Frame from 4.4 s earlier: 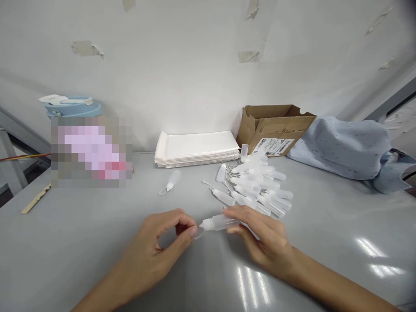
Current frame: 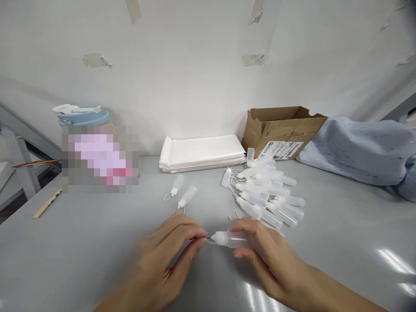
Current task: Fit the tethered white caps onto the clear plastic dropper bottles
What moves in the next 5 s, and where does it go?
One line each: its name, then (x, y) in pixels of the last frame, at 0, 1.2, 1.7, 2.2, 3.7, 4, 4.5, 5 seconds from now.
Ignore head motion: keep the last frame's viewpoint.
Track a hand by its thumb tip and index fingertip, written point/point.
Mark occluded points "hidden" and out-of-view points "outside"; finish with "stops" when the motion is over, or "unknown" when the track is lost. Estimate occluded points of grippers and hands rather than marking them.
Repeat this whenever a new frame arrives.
clear dropper bottle with tethered cap: (231, 239) (234, 242) (168, 177) (181, 193) stops
clear dropper bottle with tethered cap: (250, 208) (250, 208) (250, 208) (250, 209) (236, 231) stops
left hand: (198, 237)/(209, 243) (203, 247)/(214, 251) (141, 208)/(146, 203) (195, 229)/(202, 226) (200, 236)/(211, 246) (201, 235)/(212, 244) (200, 238)/(213, 246) (200, 238)/(213, 246)
right hand: (240, 247)/(231, 236) (247, 238)/(228, 243) (250, 196)/(241, 191) (257, 196)/(246, 198) (244, 238)/(229, 225) stops

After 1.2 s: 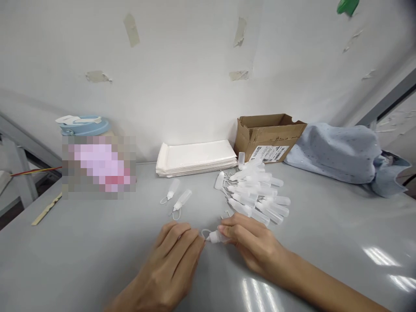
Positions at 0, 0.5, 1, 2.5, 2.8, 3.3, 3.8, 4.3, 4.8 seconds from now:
clear dropper bottle with tethered cap: (223, 237) (163, 181) (176, 196) stops
clear dropper bottle with tethered cap: (240, 207) (240, 207) (239, 208) (224, 227) (224, 227) (225, 226) (224, 227) (225, 227) (223, 231)
left hand: (196, 243)/(206, 246) (139, 209)/(144, 204) (189, 228)/(195, 225) (193, 233)/(203, 242) (194, 232)/(204, 241) (193, 235)/(205, 242) (193, 235)/(205, 242) (195, 237)/(205, 244) (195, 241)/(207, 242)
right hand: (235, 233)/(218, 239) (240, 196)/(232, 192) (246, 196)/(236, 198) (232, 233)/(219, 221) (232, 233)/(219, 222) (233, 233)/(220, 221) (233, 233)/(219, 221) (233, 233)/(220, 221) (234, 235)/(218, 225)

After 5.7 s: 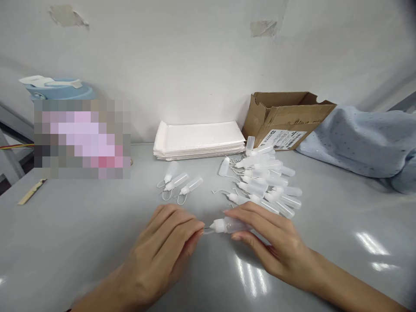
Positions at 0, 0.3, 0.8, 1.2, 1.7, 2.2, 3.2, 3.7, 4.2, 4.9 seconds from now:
clear dropper bottle with tethered cap: (230, 225) (231, 230) (232, 225) (232, 232) (232, 235) (233, 233) (232, 235) (209, 203) (187, 180) (187, 180)
clear dropper bottle with tethered cap: (240, 199) (240, 199) (240, 199) (240, 199) (240, 199) (240, 199) (240, 199) (241, 200) (242, 201) (233, 212)
left hand: (195, 228)/(205, 230) (194, 238)/(206, 240) (196, 230)/(205, 230) (196, 234)/(208, 238) (199, 237)/(209, 239) (200, 231)/(205, 237) (201, 235)/(213, 241) (186, 209)/(191, 211) (169, 190)/(169, 187) (192, 214)/(202, 209)
right hand: (240, 231)/(227, 215) (242, 236)/(228, 222) (246, 226)/(232, 216) (252, 230)/(229, 227) (250, 235)/(227, 230) (245, 234)/(227, 232) (236, 239)/(223, 228) (231, 225)/(226, 197) (241, 204)/(237, 202) (249, 215)/(225, 205)

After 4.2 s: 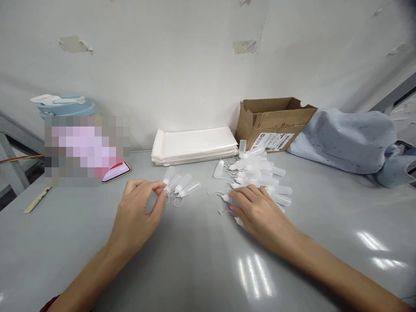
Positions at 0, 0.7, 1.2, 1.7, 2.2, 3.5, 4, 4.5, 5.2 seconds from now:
clear dropper bottle with tethered cap: (234, 200) (223, 209) (220, 213) (219, 217) (219, 219) (218, 225) (218, 223) (220, 222) (218, 218)
left hand: (166, 193)/(166, 191) (187, 214)/(196, 209) (190, 220)/(198, 224) (190, 218)/(199, 224) (192, 221)/(201, 225) (192, 225)/(205, 231) (191, 224)/(199, 224) (189, 225)/(200, 229) (190, 224)/(197, 224)
right hand: (235, 204)/(231, 203) (240, 213)/(217, 204) (238, 218)/(214, 208) (234, 223)/(213, 212) (237, 225)/(214, 214) (236, 229)/(214, 221) (227, 230)/(210, 219) (229, 224)/(216, 215) (227, 222)/(215, 211)

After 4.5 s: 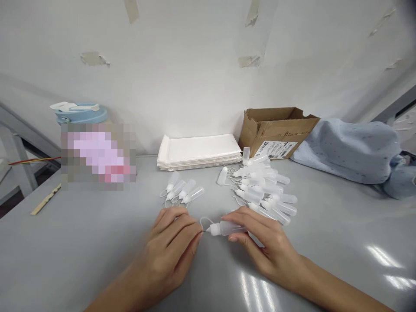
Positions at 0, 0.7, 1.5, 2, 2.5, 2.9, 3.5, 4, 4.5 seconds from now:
clear dropper bottle with tethered cap: (226, 229) (225, 225) (225, 226) (225, 231) (191, 186) (185, 183) stops
clear dropper bottle with tethered cap: hidden hidden hidden hidden (256, 240) (256, 240) (251, 236) (233, 240) (233, 237)
left hand: (194, 231)/(205, 236) (195, 230)/(202, 231) (194, 227)/(204, 230) (199, 234)/(205, 246) (170, 199)/(172, 202) (171, 196)/(171, 200) (174, 200)/(172, 209) (202, 238)/(211, 227) (200, 234)/(209, 238)
right hand: (234, 232)/(222, 221) (233, 230)/(220, 218) (231, 232)/(218, 220) (235, 235)/(220, 224) (239, 219)/(233, 199) (248, 230)/(256, 230) (247, 235)/(250, 237) (231, 243)/(223, 237) (233, 238)/(221, 227)

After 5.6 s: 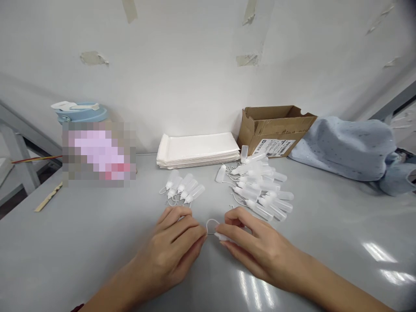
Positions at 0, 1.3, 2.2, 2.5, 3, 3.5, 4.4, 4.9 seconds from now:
clear dropper bottle with tethered cap: (228, 237) (224, 228) (222, 227) (222, 227) (225, 225) (222, 226) (224, 226) (223, 231)
left hand: (200, 234)/(209, 238) (198, 229)/(208, 235) (199, 232)/(206, 235) (197, 230)/(205, 234) (195, 228)/(203, 230) (197, 229)/(203, 233) (195, 228)/(204, 235) (198, 235)/(210, 240)
right hand: (229, 241)/(214, 231) (235, 230)/(216, 223) (230, 230)/(214, 225) (228, 232)/(215, 225) (235, 227)/(218, 222) (236, 227)/(215, 220) (236, 227)/(216, 221) (236, 233)/(216, 224)

